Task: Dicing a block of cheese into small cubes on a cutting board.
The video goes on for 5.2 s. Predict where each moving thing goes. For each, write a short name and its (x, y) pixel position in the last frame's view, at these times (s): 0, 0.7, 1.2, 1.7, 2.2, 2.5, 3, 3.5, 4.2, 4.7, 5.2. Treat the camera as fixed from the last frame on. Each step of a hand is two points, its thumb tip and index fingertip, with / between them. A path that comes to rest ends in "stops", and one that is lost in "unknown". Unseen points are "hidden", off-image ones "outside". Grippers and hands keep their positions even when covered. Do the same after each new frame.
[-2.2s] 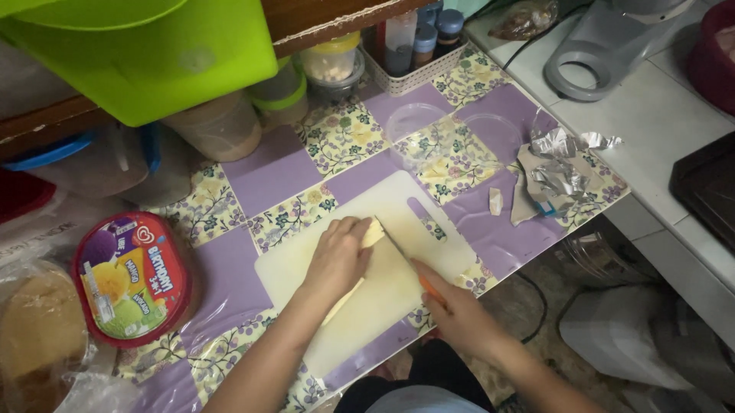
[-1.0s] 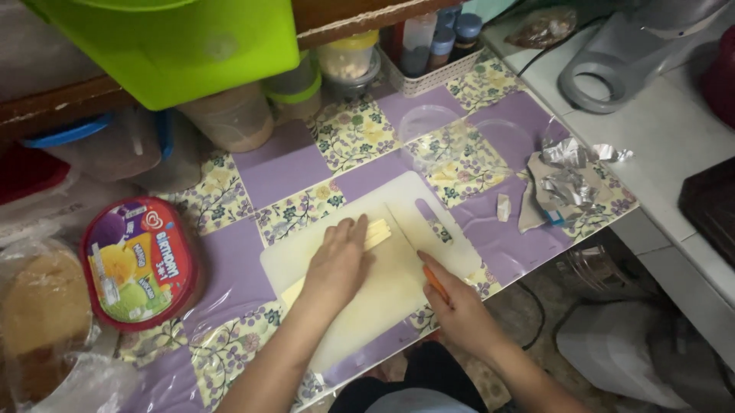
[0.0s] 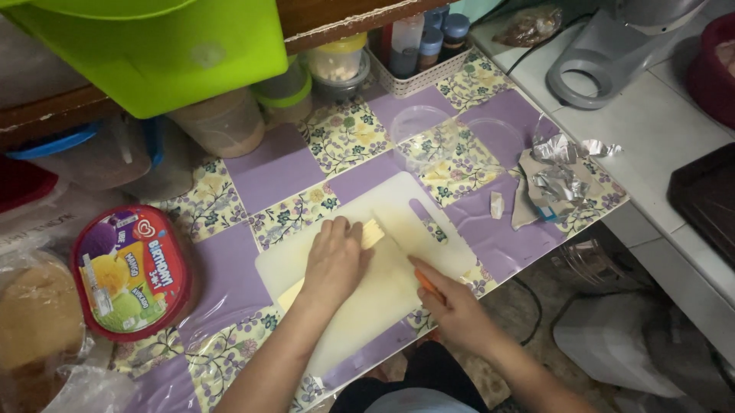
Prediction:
orange-handled knife: (410, 264) (403, 257) (407, 250) (408, 253) (405, 254) (407, 257) (409, 257) (405, 256) (401, 255) (399, 253) (395, 256)
left hand: (366, 251)/(357, 228) (369, 247)/(367, 225) (357, 256)/(354, 213) (341, 262)/(353, 215) (342, 255)/(360, 237) (346, 253)/(362, 236) (370, 253)/(360, 222) (367, 243)/(370, 224) (366, 242)/(369, 224) (363, 242)/(367, 228) (362, 244)/(366, 235)
right hand: (424, 296)/(412, 261) (419, 284)/(410, 256) (423, 281)/(416, 252) (421, 278)/(411, 250) (420, 284)/(410, 258) (422, 285)/(412, 260) (425, 285)/(415, 260) (424, 290)/(410, 257) (419, 293)/(407, 257) (417, 288)/(404, 255) (418, 295)/(402, 256)

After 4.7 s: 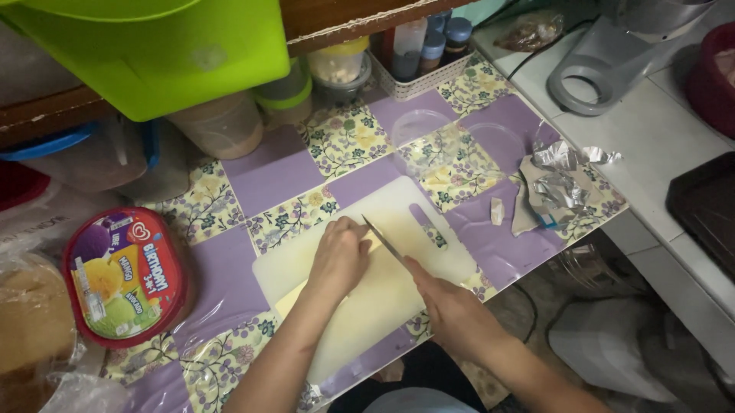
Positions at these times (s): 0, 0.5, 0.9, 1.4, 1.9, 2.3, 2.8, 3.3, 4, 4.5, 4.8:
orange-handled knife: (401, 259) (396, 262) (395, 260) (394, 262) (393, 265) (395, 268) (393, 268) (391, 270) (392, 272) (400, 277) (390, 272)
left hand: (364, 247)/(368, 232) (363, 248)/(367, 240) (363, 247)/(367, 236) (363, 247)/(363, 239) (359, 251)/(362, 240) (360, 250)/(363, 243) (360, 250)/(360, 241) (358, 252)/(359, 241) stops
right hand: (420, 295)/(407, 261) (419, 301)/(404, 262) (417, 294)/(404, 264) (412, 297)/(403, 263) (412, 297)/(400, 266) (417, 310)/(405, 265) (414, 303)/(400, 269) (410, 321)/(401, 270) (411, 305)/(398, 274) (417, 299)/(401, 275) (412, 306)/(397, 272)

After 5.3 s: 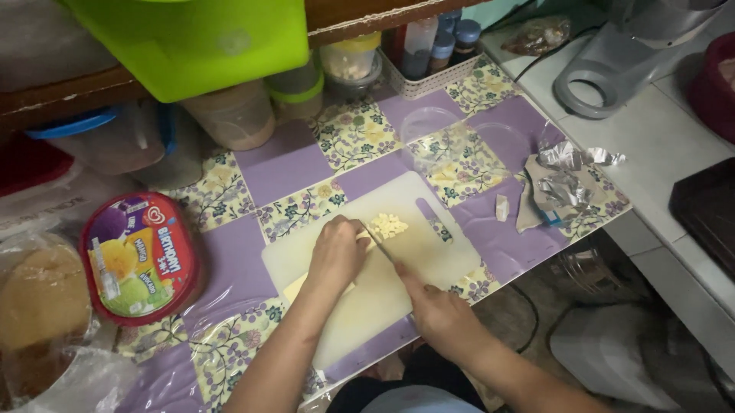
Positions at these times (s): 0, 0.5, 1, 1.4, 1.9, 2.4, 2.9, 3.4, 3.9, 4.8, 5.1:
left hand: (362, 242)/(361, 233) (360, 247)/(360, 233) (360, 244)/(360, 239) (356, 246)/(357, 233) (357, 244)/(358, 240) (357, 249)/(355, 236) (356, 249)/(356, 244) (359, 249)/(358, 239) (355, 250)/(355, 247) stops
right hand: (414, 309)/(405, 264) (417, 293)/(405, 261) (413, 311)/(404, 264) (419, 289)/(406, 261) (410, 303)/(400, 271) (420, 294)/(410, 263) (409, 300)/(400, 269) (421, 288)/(408, 264) (412, 301)/(399, 268) stops

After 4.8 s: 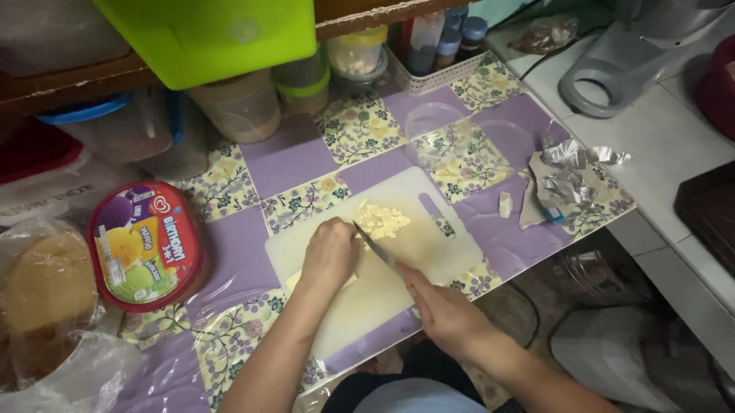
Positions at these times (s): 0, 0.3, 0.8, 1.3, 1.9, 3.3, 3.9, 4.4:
orange-handled knife: (392, 264) (389, 264) (399, 262) (390, 267) (402, 261) (411, 255) (445, 228) (474, 162)
left hand: (354, 240)/(353, 241) (353, 242)/(352, 242) (355, 246)/(351, 243) (349, 244)/(351, 243) (351, 242)/(351, 240) (370, 224)/(364, 223) (370, 188)/(371, 176) (417, 124)/(399, 103)
right hand: (412, 294)/(399, 265) (409, 297)/(397, 266) (418, 284)/(402, 258) (408, 294)/(397, 265) (417, 279)/(404, 260) (427, 279)/(415, 254) (462, 257)/(449, 226) (479, 182)/(466, 163)

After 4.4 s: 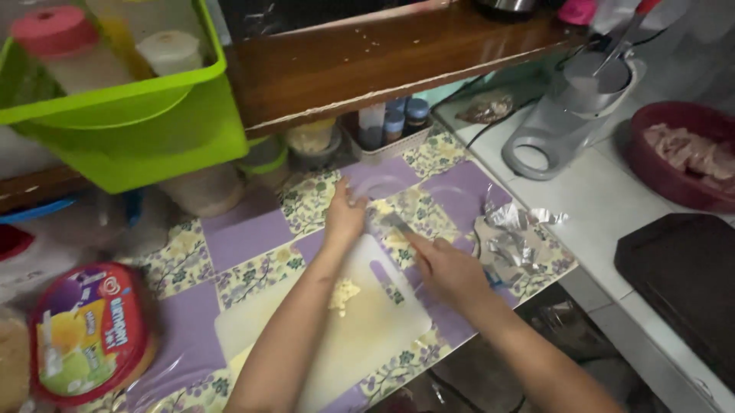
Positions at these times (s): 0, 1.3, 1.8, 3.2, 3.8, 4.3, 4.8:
orange-handled knife: (413, 240) (433, 246) (464, 260) (361, 333) (377, 308) (415, 237) (424, 225)
bunch of cut cheese pieces: (343, 295) (343, 295) (343, 295) (332, 294) (341, 264) (381, 202) (385, 212)
left hand: (364, 199)/(348, 178) (362, 200)/(358, 173) (366, 197)/(365, 169) (331, 322)/(318, 278) (340, 285)/(334, 245) (387, 219)/(379, 178) (381, 205)/(374, 197)
right hand: (418, 260)/(407, 240) (449, 246)/(436, 235) (485, 265)/(465, 250) (366, 356)/(358, 324) (385, 329)/(376, 298) (420, 255)/(412, 230) (428, 239)/(421, 217)

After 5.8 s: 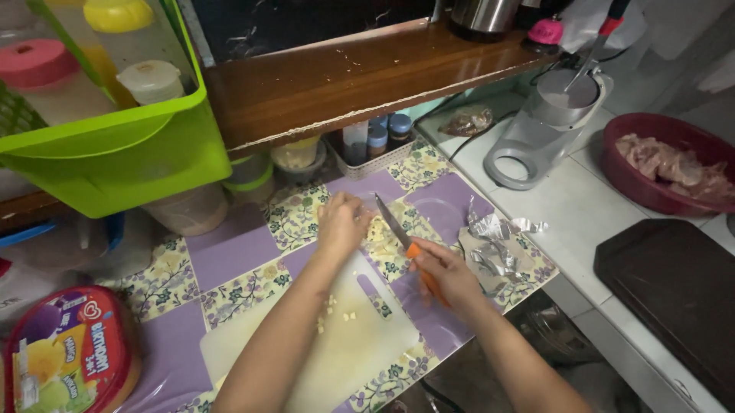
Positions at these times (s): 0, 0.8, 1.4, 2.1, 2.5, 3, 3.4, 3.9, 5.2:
orange-handled knife: (409, 244) (389, 330) (353, 361) (359, 364) (333, 374) (326, 363) (375, 301) (412, 243) (415, 248)
small handful of cheese cubes: (333, 309) (333, 309) (322, 316) (314, 317) (315, 315) (298, 307) (344, 250) (378, 231) (378, 231)
left hand: (370, 216)/(362, 214) (337, 284)/(333, 286) (300, 321)/(297, 296) (300, 343)/(298, 298) (311, 348)/(304, 303) (301, 329)/(298, 297) (348, 269)/(348, 240) (366, 211)/(370, 200) (371, 227)/(365, 226)
right hand: (419, 256)/(416, 238) (400, 357)/(393, 328) (356, 389)/(355, 358) (365, 383)/(363, 354) (328, 404)/(333, 366) (325, 389)/(325, 352) (380, 325)/(376, 294) (421, 262)/(419, 237) (423, 267)/(417, 244)

